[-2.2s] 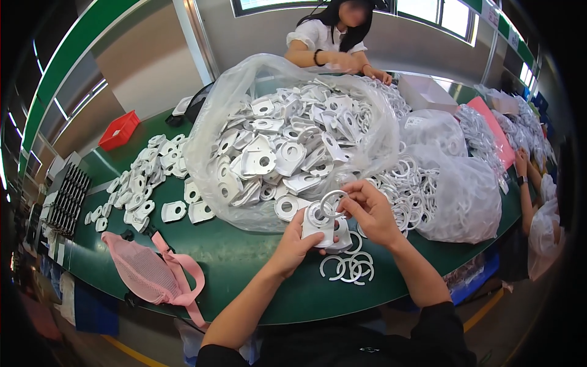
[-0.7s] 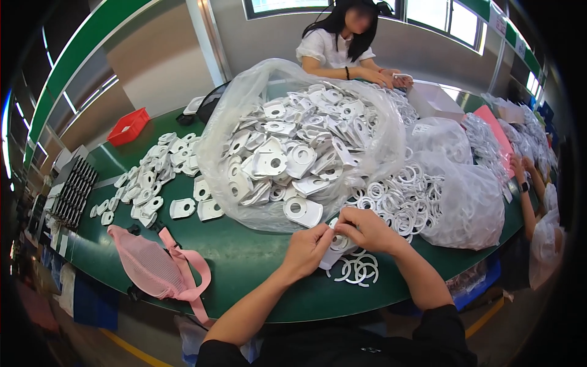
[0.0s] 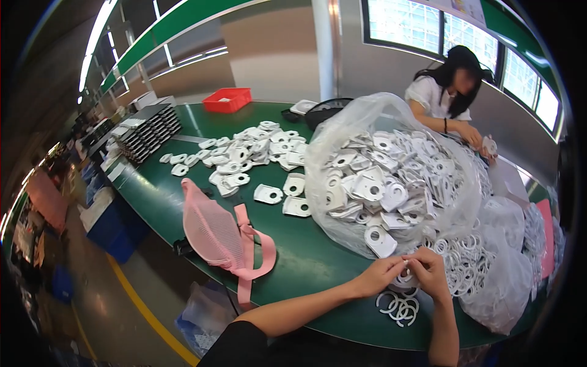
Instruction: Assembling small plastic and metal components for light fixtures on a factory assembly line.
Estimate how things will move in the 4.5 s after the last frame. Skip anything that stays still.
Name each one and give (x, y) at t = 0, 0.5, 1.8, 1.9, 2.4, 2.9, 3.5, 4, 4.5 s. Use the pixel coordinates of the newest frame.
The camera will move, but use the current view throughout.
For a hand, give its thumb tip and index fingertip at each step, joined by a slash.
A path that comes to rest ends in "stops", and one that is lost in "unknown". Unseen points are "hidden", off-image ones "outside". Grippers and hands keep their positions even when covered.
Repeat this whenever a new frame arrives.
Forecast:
white plastic plate with hole: (405, 273) (403, 259) hidden hidden hidden hidden hidden hidden hidden
pile of white assembled plates: (248, 154) (248, 154) (248, 154) (248, 154) (246, 151) (236, 150) (201, 153) (201, 151) (208, 145)
white plate with fitted ring: (296, 206) (296, 206) (296, 206) (296, 206) (296, 206) (296, 206) (296, 206) (296, 206) (257, 175)
left hand: (404, 265)/(406, 271) (405, 265)/(398, 258) (287, 177)/(262, 158) (312, 204)/(297, 173) (303, 169)/(298, 153) (278, 162)/(282, 153) (312, 153)/(307, 141) (233, 144)/(232, 129) (284, 193)/(292, 177)
right hand: (410, 263)/(405, 260) (416, 251)/(413, 254) (418, 252)/(417, 245) (420, 252)/(418, 246) (425, 252)/(423, 247) (439, 251)/(437, 246) (448, 249)/(446, 244) (445, 254)/(444, 250) (443, 251)/(442, 246)

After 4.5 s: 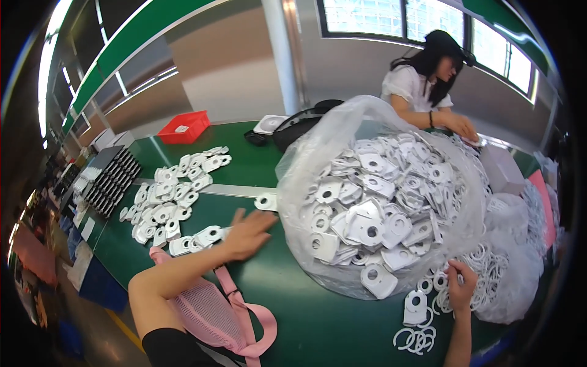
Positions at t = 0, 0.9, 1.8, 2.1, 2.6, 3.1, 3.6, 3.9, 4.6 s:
white plastic plate with hole: (378, 281) (378, 281) (387, 286) (398, 300) (396, 301) (390, 291) (404, 306) (407, 308) (406, 318)
white plate with fitted ring: (229, 235) (202, 250) stops
white plastic ring: (425, 285) (425, 285) (425, 285) (427, 280) (403, 292) (392, 282) (409, 299) (412, 302) (412, 306)
white C-shaped clip ring: (404, 339) (404, 339) (404, 339) (404, 339) (404, 339) (403, 334) (415, 298) (411, 300) (412, 312)
left hand: (266, 236)/(270, 216) (215, 179)/(202, 165) (384, 290)/(385, 269) (388, 285)/(398, 291) (394, 293)/(405, 288) (389, 286)/(394, 280) (407, 316)/(411, 291) (409, 319)/(414, 296) (409, 314)/(410, 306)
right hand: (453, 268)/(451, 264) (443, 276)/(443, 269) (435, 286)/(435, 279) (431, 288)/(431, 283) (424, 308)/(427, 299) (403, 347)/(409, 341) (429, 293)/(424, 292) (423, 295)/(422, 292) (418, 305)/(415, 302)

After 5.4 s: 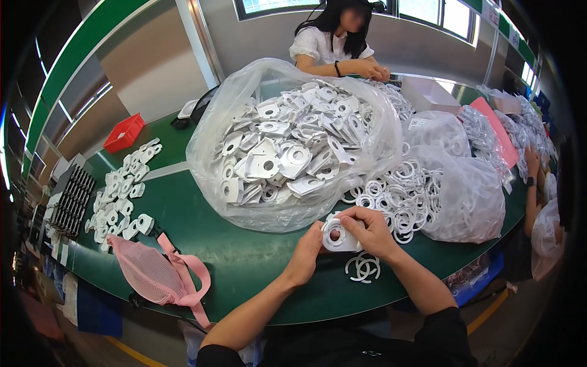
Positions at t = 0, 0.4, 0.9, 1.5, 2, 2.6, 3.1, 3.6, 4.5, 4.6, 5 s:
white plastic plate with hole: (340, 236) (338, 246) (338, 227) (331, 221) hidden hidden hidden hidden hidden hidden hidden
white plastic plate with hole: (232, 190) (232, 190) (232, 190) (232, 190) (232, 190) (234, 192) (316, 232) (326, 231) (315, 230) (318, 231) (323, 232)
white plastic plate with hole: (340, 231) (340, 231) (340, 231) (340, 231) (340, 231) (340, 231) (340, 231) (340, 231) (346, 208) (345, 215) (345, 215)
white plastic ring: (335, 235) (333, 245) (335, 220) (331, 212) hidden hidden hidden hidden hidden hidden hidden
white C-shaped clip ring: (335, 235) (333, 245) (335, 220) hidden hidden hidden hidden hidden hidden hidden hidden
white plastic ring: hidden hidden hidden hidden hidden hidden (365, 203) (346, 206) (315, 221) (318, 222) (323, 223)
white C-shaped clip ring: hidden hidden hidden hidden hidden hidden (355, 241) (355, 241) (356, 212) (366, 204) (357, 211)
left hand: (325, 231)/(334, 231) (326, 234)/(326, 240) (341, 241)/(329, 227) (322, 225)/(322, 214) (195, 179)/(191, 175) (254, 194)/(225, 173) (312, 227)/(316, 219) (316, 225)/(330, 219) (313, 225)/(319, 218) (318, 229)/(322, 219) (328, 240)/(325, 220)
right hand: (344, 221)/(339, 219) (341, 232)/(339, 230) (346, 218)/(347, 217) (351, 217)/(345, 206) (350, 214)/(347, 205) (351, 218)/(349, 212) (366, 214)/(368, 205) (357, 211)/(357, 206) (366, 214)/(367, 212) (372, 204)/(371, 200) (362, 208)/(362, 200)

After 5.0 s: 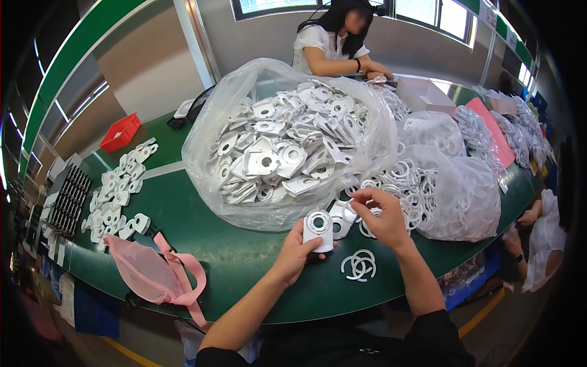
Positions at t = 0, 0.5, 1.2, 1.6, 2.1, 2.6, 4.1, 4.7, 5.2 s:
white plastic plate with hole: (318, 231) (318, 231) (331, 243) (332, 246) (329, 247) (328, 233) (327, 241) hidden hidden
white plastic ring: (318, 222) (318, 222) (333, 234) (335, 239) (333, 241) (325, 222) (325, 233) hidden hidden
white C-shaped clip ring: (352, 210) (354, 209) (333, 233) (335, 239) (333, 241) (325, 222) (325, 233) hidden hidden
left hand: (323, 239)/(321, 219) (323, 241)/(319, 219) (333, 251)/(337, 230) (333, 246)/(335, 230) (329, 242)/(328, 235) (317, 228)/(320, 224) (328, 249)/(321, 220) (200, 186)/(191, 178) (267, 201)/(264, 201)
right hand: (357, 206)/(357, 199) (354, 214)/(358, 210) (333, 227)/(335, 222) (336, 226)/(335, 221) (336, 231)/(334, 230) (337, 216)/(330, 212) (332, 239)/(331, 226) (344, 223)/(343, 206) (347, 221)/(350, 201)

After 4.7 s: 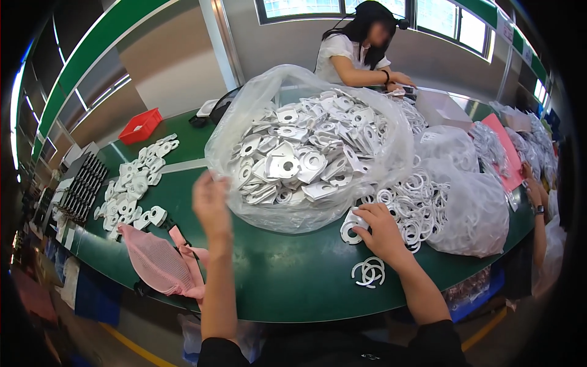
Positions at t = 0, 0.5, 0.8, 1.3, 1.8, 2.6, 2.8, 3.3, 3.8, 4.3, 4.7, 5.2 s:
white plastic plate with hole: (354, 227) (356, 225) (344, 226) (327, 228) (316, 225) (333, 232) (333, 230) (335, 231) (334, 233) (338, 238) (339, 236) (339, 244)
white plastic ring: hidden (280, 195) (316, 207) (324, 219) (313, 217) (331, 224) (330, 222) (333, 223) (332, 225) (336, 229) (338, 229) (341, 239)
white C-shaped clip ring: hidden (362, 273) (362, 273) (362, 273) (363, 249) (355, 213) (335, 226) (335, 224) (332, 225) (336, 229) (338, 229) (341, 239)
left hand: (222, 184)/(212, 176) (284, 204)/(281, 203) (319, 220)/(316, 211) (317, 218)/(318, 207) (313, 217)/(320, 213) (338, 244)/(334, 219) (338, 245)/(333, 218) (340, 246)/(335, 220) (333, 232)/(337, 222) (339, 237)/(344, 226) (339, 238)/(344, 225) (342, 249)/(345, 230)
right hand: (358, 230)/(358, 214) (360, 228)/(364, 209) (352, 229)/(351, 231) (346, 255)/(335, 240) (370, 255)/(370, 248) (369, 215)/(367, 211) (349, 230)/(349, 228) (344, 235)/(346, 235) (343, 239)/(347, 230) (346, 232)/(344, 220) (347, 230)/(347, 220) (347, 230)/(344, 226)

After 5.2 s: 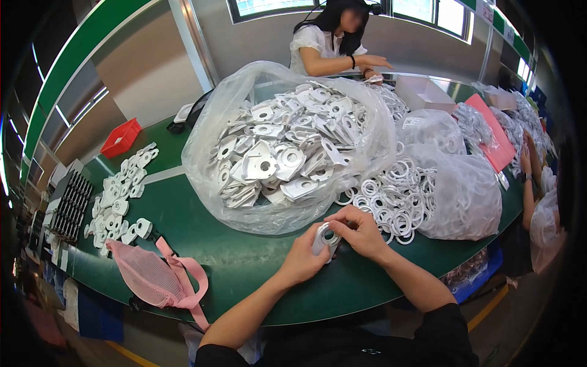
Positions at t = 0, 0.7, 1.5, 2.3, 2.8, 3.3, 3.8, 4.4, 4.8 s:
white plastic plate with hole: (260, 164) (260, 164) (260, 164) (260, 164) (260, 164) (253, 165) (264, 167) (321, 231) (315, 228)
white plastic ring: hidden hidden hidden hidden hidden hidden (371, 191) (320, 222) (313, 218)
left hand: (330, 245)/(332, 225) (321, 233)/(317, 238) (321, 233)/(320, 238) (325, 239)/(322, 223) (161, 184)/(159, 176) (267, 175)/(258, 163) (269, 184)/(267, 159) (317, 220)/(327, 220) (316, 222)/(321, 216)
right hand: (334, 225)/(330, 221) (332, 229)/(331, 230) (332, 233)/(328, 231) (329, 231)/(333, 221) (359, 199)/(361, 187) (368, 201)/(372, 183) (371, 200)/(373, 182) (344, 223)/(343, 206) (366, 209)/(374, 205)

